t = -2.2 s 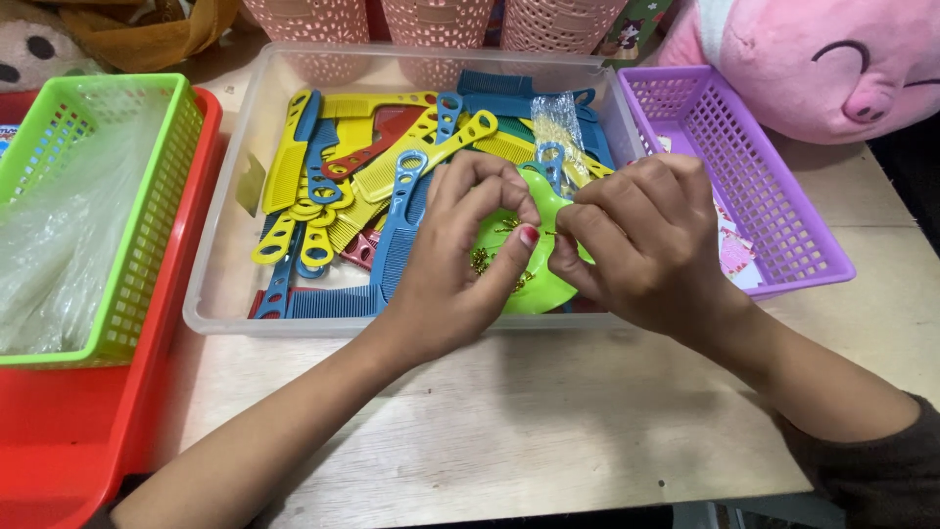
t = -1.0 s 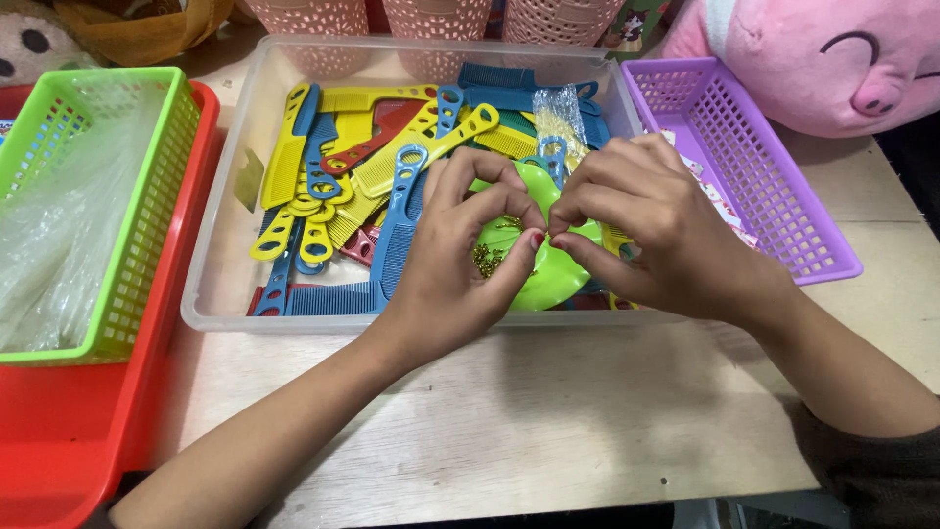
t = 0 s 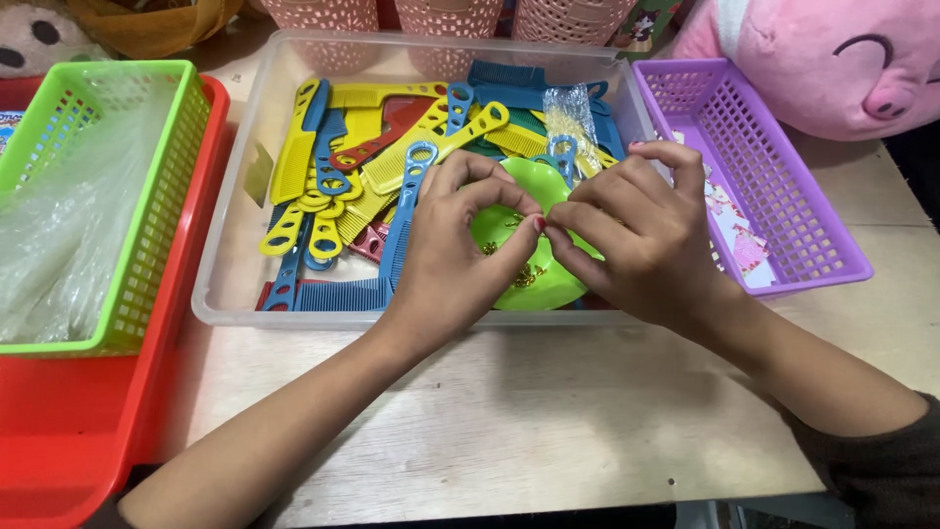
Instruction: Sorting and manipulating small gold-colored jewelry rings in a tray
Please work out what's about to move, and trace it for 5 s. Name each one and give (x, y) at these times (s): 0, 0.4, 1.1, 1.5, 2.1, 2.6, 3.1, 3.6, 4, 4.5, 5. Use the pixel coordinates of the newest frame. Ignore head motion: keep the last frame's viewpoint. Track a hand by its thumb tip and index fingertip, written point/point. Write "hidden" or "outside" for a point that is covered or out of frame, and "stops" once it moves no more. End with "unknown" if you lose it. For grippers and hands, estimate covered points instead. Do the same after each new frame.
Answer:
small gold jewelry piece: (542, 219) (538, 223) (561, 239) (561, 235) (554, 227) (537, 224) hidden hidden hidden hidden hidden
left hand: (538, 215)/(538, 213) (529, 220)/(534, 221) (551, 230)/(561, 235) (550, 223)/(557, 233) (538, 216)/(539, 213) (449, 162)/(464, 158) (442, 164)/(461, 152) (439, 165)/(461, 153) (444, 165)/(465, 156) (449, 169)/(467, 157) (516, 204)/(515, 182)
right hand: (543, 211)/(558, 220) (542, 210)/(553, 221) (545, 236)/(558, 238) (557, 237)/(573, 242) (554, 228)/(563, 227) (540, 227)/(555, 215) (543, 209)/(555, 200) (517, 247)/(514, 239) (511, 238)/(512, 239) (511, 245)/(521, 244) (546, 193)/(548, 196)

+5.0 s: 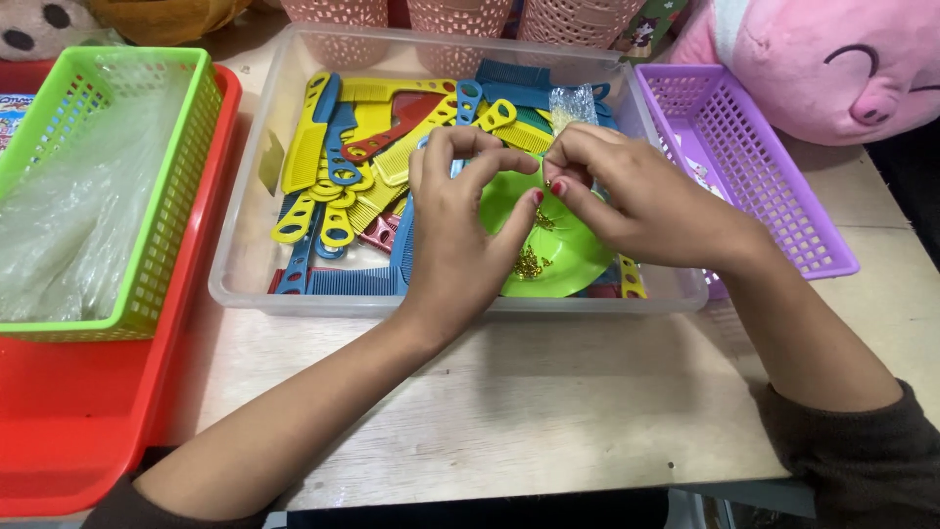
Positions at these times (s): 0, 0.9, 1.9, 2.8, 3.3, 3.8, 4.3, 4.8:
small gold jewelry piece: (545, 175) (560, 205) (540, 182) (552, 190) (554, 189) (555, 185) (560, 196) (549, 206)
left hand: (530, 193)/(530, 171) (552, 211)/(556, 204) (533, 177)/(533, 187) (548, 184)/(540, 190) (542, 187)/(534, 202) (543, 184)/(537, 196) (556, 191)/(549, 194) (545, 200)/(539, 215)
right hand: (557, 183)/(558, 187) (565, 213)/(580, 217) (542, 175)/(552, 175) (554, 184)/(559, 190) (575, 179)/(581, 182) (567, 188)/(565, 183) (561, 189)/(573, 194) (558, 218)/(559, 210)

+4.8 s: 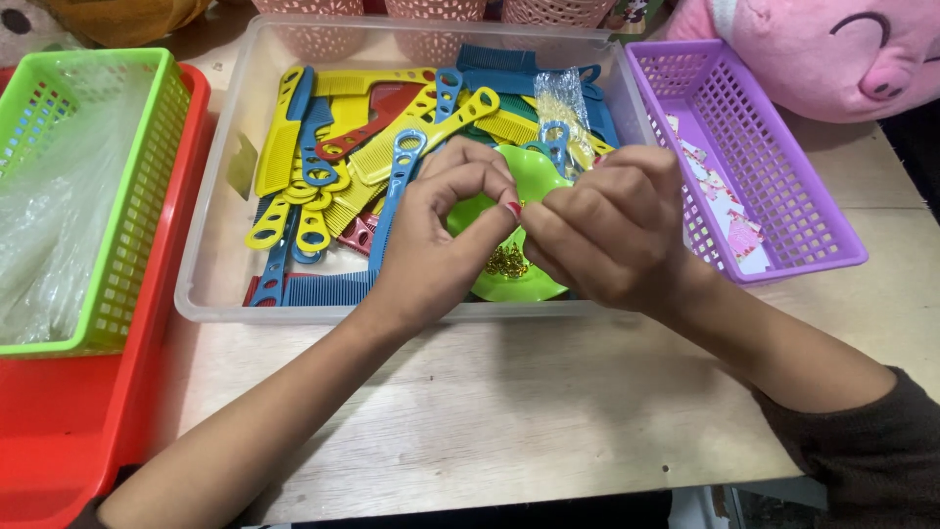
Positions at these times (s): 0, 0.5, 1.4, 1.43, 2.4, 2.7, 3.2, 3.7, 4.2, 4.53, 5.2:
small gold jewelry piece: (520, 207) (526, 207) (530, 209) (530, 210) (544, 210) (551, 214) (553, 211) (540, 223) (543, 219) (532, 214) (540, 223)
left hand: (516, 201)/(511, 217) (522, 198)/(525, 212) (513, 194)/(519, 196) (514, 195)/(519, 197) (534, 208)/(527, 214) (544, 214)/(528, 222) (543, 205)/(543, 195) (529, 225)/(525, 220) (530, 220)/(531, 216) (510, 207)/(508, 208) (521, 211)/(522, 213)
right hand: (528, 221)/(531, 212) (551, 188)/(540, 218) (531, 204)/(538, 203) (535, 203)/(541, 204) (550, 202)/(558, 208) (560, 203)/(565, 212) (566, 205)/(571, 213) (554, 217)/(556, 226) (532, 213)/(547, 224) (546, 219)/(548, 210) (546, 217)/(549, 218)

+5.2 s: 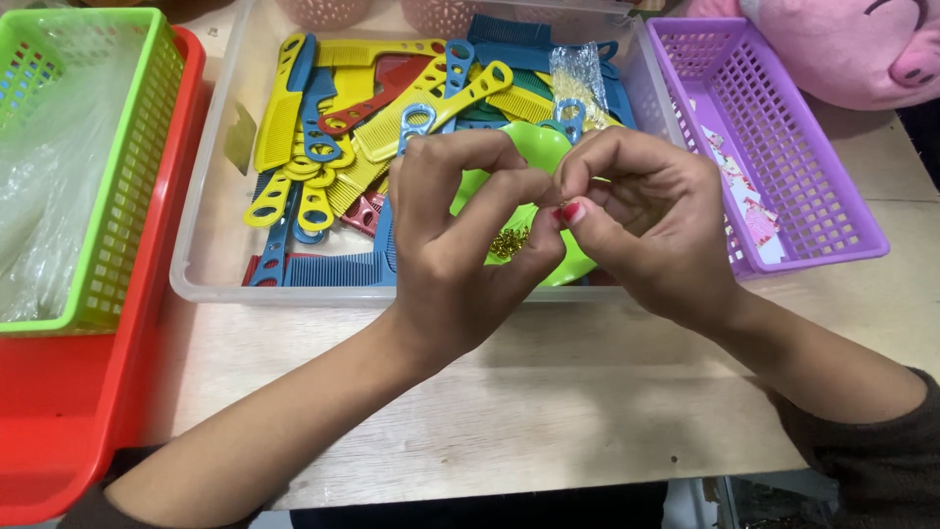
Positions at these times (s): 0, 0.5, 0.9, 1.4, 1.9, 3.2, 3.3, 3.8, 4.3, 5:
small gold jewelry piece: (561, 207) (569, 216) (576, 214) (585, 219) (586, 221) (593, 234) (597, 236) (588, 246) (595, 262) (593, 240)
left hand: (543, 193)/(544, 196) (553, 201)/(556, 201) (563, 210)/(562, 208) (558, 203)/(571, 214) (575, 220)/(571, 222) (582, 227)/(576, 237) (588, 228)/(582, 242) (577, 265)/(563, 241) (592, 263)/(573, 257) (582, 235)/(574, 247)
right hand: (566, 201)/(569, 202) (568, 210)/(563, 216) (582, 219)/(581, 249) (596, 227)/(616, 267) (596, 216)/(658, 242) (599, 217)/(603, 222) (604, 218)/(606, 227) (592, 240)/(596, 237) (601, 244)/(601, 249) (594, 228)/(605, 228)

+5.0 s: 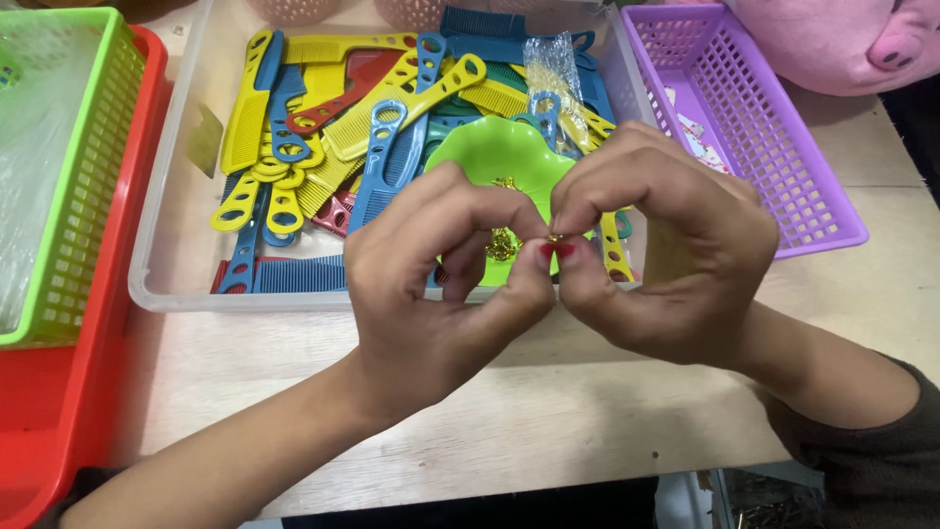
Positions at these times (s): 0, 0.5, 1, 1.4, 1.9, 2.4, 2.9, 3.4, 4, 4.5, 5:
small gold jewelry piece: (555, 238) (534, 197) (559, 198) (549, 214) (543, 216) (520, 203) (520, 159) (524, 181) (528, 174) (503, 174) (501, 175)
left hand: (543, 232)/(534, 246) (532, 210)/(519, 203) (538, 198)/(543, 190) (542, 194)/(546, 191) (534, 213)/(527, 223) (513, 202)/(508, 225) (511, 157)/(511, 167) (520, 177)/(518, 185) (518, 172)/(511, 177) (494, 167)/(476, 175) (492, 162)/(483, 176)
right hand: (558, 224)/(568, 225) (538, 189)/(553, 190) (550, 180)/(571, 183) (547, 192)/(576, 201) (540, 201)/(568, 208) (532, 195)/(540, 208) (532, 167)/(560, 150) (521, 176)/(532, 167) (528, 161)/(533, 162) (502, 166)/(509, 163) (498, 164)/(521, 178)

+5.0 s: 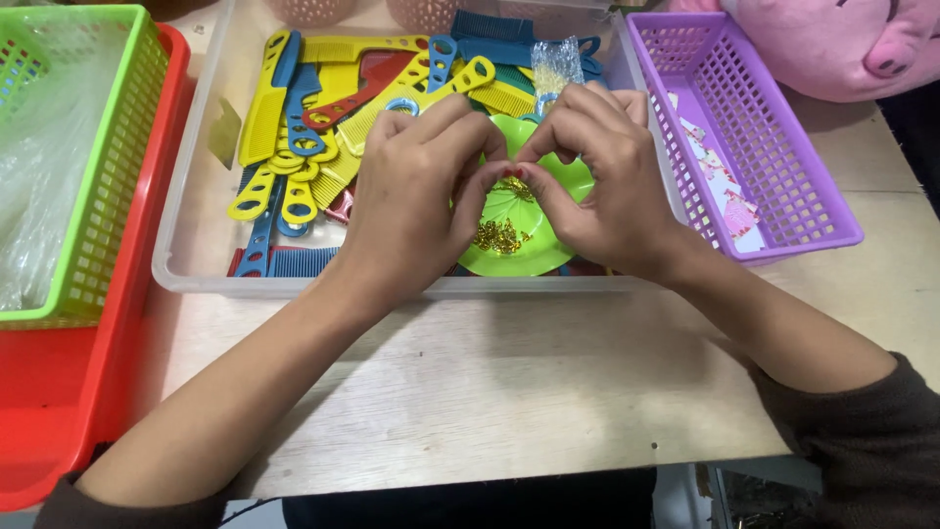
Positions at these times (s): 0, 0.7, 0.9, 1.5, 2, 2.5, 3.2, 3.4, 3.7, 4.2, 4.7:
left hand: (505, 156)/(496, 169) (461, 167)/(472, 150) (456, 180)/(472, 158) (462, 176)/(474, 156) (465, 177)/(471, 153) (466, 180)/(472, 155) (462, 173)/(469, 144) (449, 166)/(469, 134) (452, 170)/(470, 143) (463, 152)/(473, 130) (461, 136)/(474, 120)
right hand: (509, 159)/(531, 172) (530, 169)/(540, 169) (528, 174)/(541, 173) (512, 214)/(506, 218) (530, 202)/(518, 213) (542, 188)/(515, 207) (533, 174)/(511, 176) (509, 211)/(502, 208) (507, 210)/(501, 213) (506, 214)/(509, 217) (509, 218)/(511, 220)

